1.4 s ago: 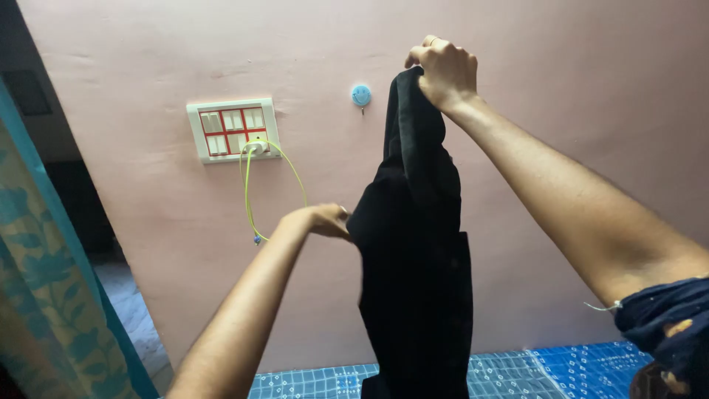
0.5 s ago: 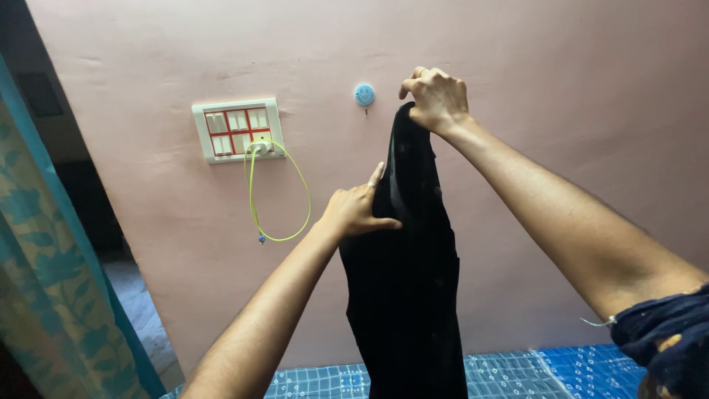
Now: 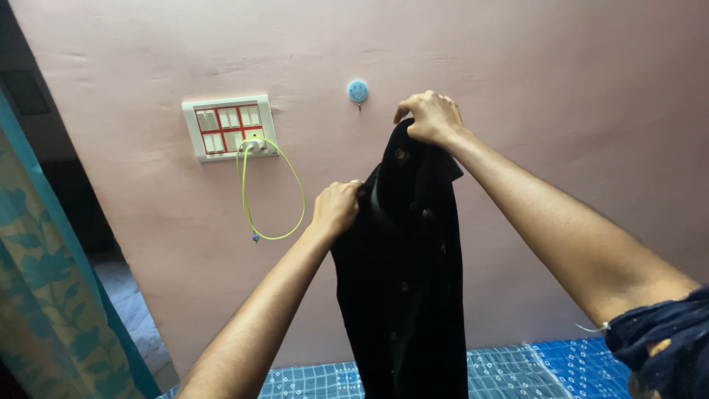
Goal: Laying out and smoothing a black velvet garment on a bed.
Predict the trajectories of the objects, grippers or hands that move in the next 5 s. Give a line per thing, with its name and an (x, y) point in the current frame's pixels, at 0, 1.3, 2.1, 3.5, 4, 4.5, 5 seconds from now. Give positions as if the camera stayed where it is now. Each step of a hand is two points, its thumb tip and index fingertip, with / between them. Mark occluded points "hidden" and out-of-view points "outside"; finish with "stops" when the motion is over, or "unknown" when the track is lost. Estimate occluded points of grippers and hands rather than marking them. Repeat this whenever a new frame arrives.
black velvet sleeveless vest: (404, 327) (377, 355) (338, 344) (389, 302) (394, 303) (391, 295) (395, 296)
left hand: (354, 192)/(361, 184) (355, 153)/(358, 146) (294, 103)/(297, 104) (319, 168)/(348, 163) (320, 167)/(339, 170) (332, 154)/(349, 155) (335, 130)/(348, 119)
right hand: (418, 126)/(398, 122) (359, 174)/(355, 144) (376, 207)/(379, 186) (434, 91)/(430, 99) (459, 109)/(438, 118) (434, 125)/(423, 121) (414, 129)/(417, 113)

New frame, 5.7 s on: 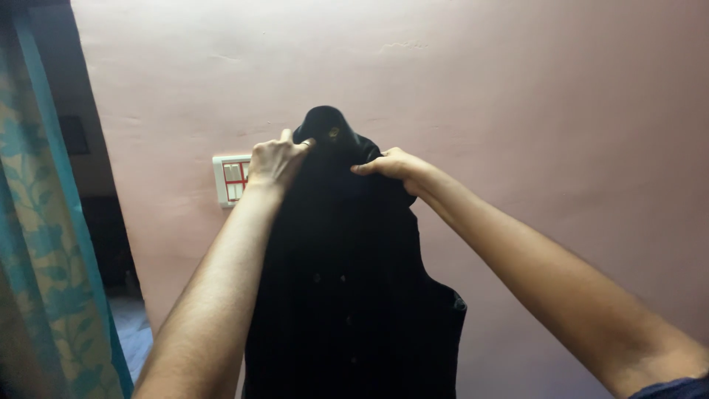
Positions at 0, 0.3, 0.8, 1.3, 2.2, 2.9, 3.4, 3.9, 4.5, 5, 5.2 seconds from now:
black velvet sleeveless vest: (352, 349) (353, 357) (317, 331) (280, 314) outside outside outside outside outside outside outside
left hand: (296, 149)/(314, 142) (275, 168)/(287, 130) (252, 166)/(250, 156) (278, 127)/(270, 95) outside/(524, 368) unknown
right hand: (353, 173)/(365, 171) (353, 181)/(354, 184) (315, 164)/(314, 169) (323, 139)/(320, 143) (543, 383)/(543, 379) outside outside outside outside outside outside

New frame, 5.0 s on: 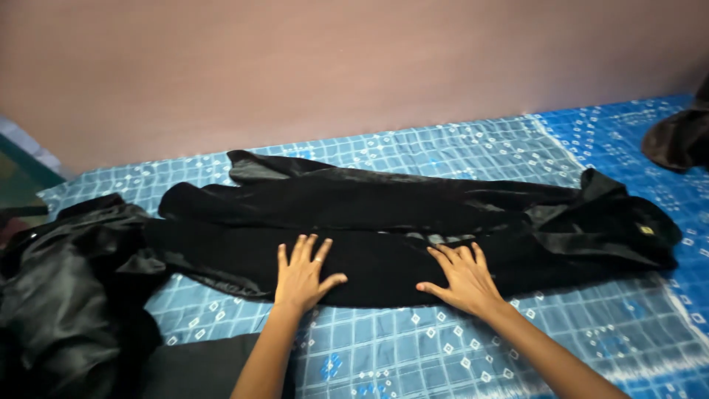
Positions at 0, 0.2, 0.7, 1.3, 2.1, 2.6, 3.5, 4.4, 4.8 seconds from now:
black velvet sleeveless vest: (393, 233) (398, 240) (402, 252) (405, 260) (399, 259) (400, 277) (400, 281) (398, 286) (408, 290)
left hand: (343, 278)/(322, 238) (290, 267)/(241, 262) (239, 290)/(211, 291) (284, 309)/(237, 295) (252, 314)/(225, 312) (217, 301)/(234, 295) (272, 355)/(241, 359) (276, 322)/(258, 331) (260, 315)/(246, 337)
right hand: (419, 286)/(434, 246) (424, 299)/(434, 263) (447, 324)/(439, 299) (518, 300)/(549, 280) (558, 320)/(576, 308) (574, 278)/(558, 294) (552, 328)/(566, 339) (551, 319)/(579, 305) (559, 324)/(619, 313)

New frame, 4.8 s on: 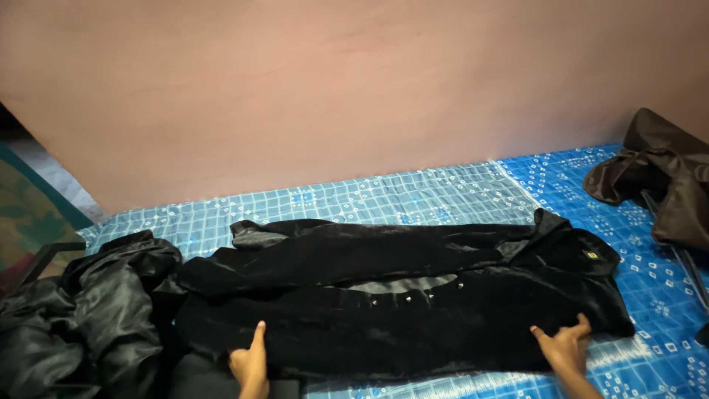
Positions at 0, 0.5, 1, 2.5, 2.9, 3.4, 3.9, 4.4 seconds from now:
black velvet sleeveless vest: (399, 299) (399, 288) (386, 294) (385, 285) (386, 285) (392, 278) stops
left hand: (264, 325)/(249, 347) (288, 337)/(278, 342) (289, 255)/(279, 247) (276, 200)/(272, 195) (266, 233)/(254, 222) (267, 184)/(264, 174) (213, 230)/(178, 238) (300, 230)/(299, 232)
right hand: (533, 327)/(583, 316) (465, 275)/(472, 251) (450, 258)/(456, 239) (553, 203)/(549, 195) (477, 207)/(480, 194) (485, 187)/(484, 166) (487, 206)/(497, 189) (486, 223)/(496, 206)

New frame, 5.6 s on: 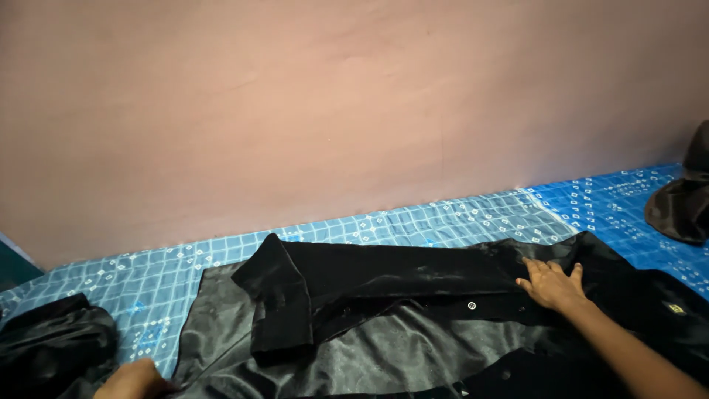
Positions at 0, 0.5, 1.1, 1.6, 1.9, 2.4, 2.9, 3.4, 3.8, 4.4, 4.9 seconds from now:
black velvet sleeveless vest: (399, 349) (401, 343) (384, 331) (376, 323) (380, 327) (381, 325) (380, 331) (383, 328) (388, 333) (384, 329) (370, 329)
right hand: (518, 280)/(527, 256) (478, 316)/(480, 297) (493, 286)/(475, 267) (520, 302)/(487, 285) (525, 311)/(491, 287) (514, 301)/(486, 274) (515, 306)/(487, 278) (521, 303)/(490, 276) (526, 306)/(495, 278) (524, 305)/(492, 276) (532, 304)/(502, 281)

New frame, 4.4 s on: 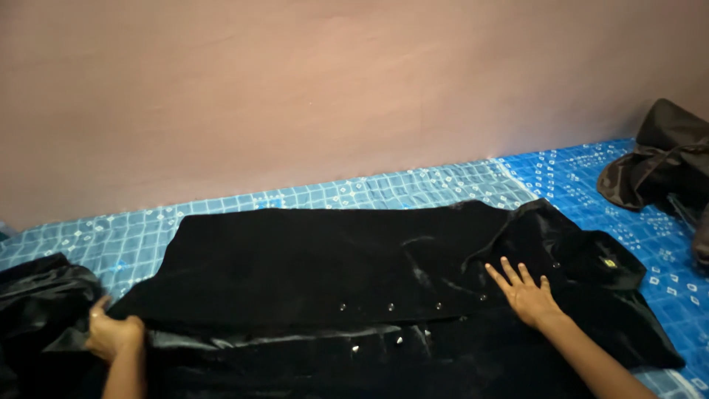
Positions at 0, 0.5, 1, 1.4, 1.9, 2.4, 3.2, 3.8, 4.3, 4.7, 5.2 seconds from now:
black velvet sleeveless vest: (377, 316) (361, 315) (354, 308) (352, 304) (357, 303) (360, 319) (363, 313) (359, 329) (366, 325) stops
left hand: (134, 320)/(106, 303) (248, 260)/(258, 238) (427, 292)/(423, 265) (434, 290)/(422, 262) (437, 293)/(423, 264) (443, 266)/(422, 244) (379, 257)/(360, 232) (250, 286)/(230, 271) (255, 311)/(233, 290) (232, 359)/(219, 345) (226, 360)/(221, 347)
right hand: (519, 294)/(488, 264) (528, 293)/(499, 270) (551, 275)/(537, 258) (539, 255)/(534, 240) (554, 254)/(565, 246) (516, 243)/(498, 219) (502, 241)/(520, 227) (424, 257)/(435, 236) (430, 282)/(447, 256) (444, 333)/(450, 324) (446, 344)/(438, 298)

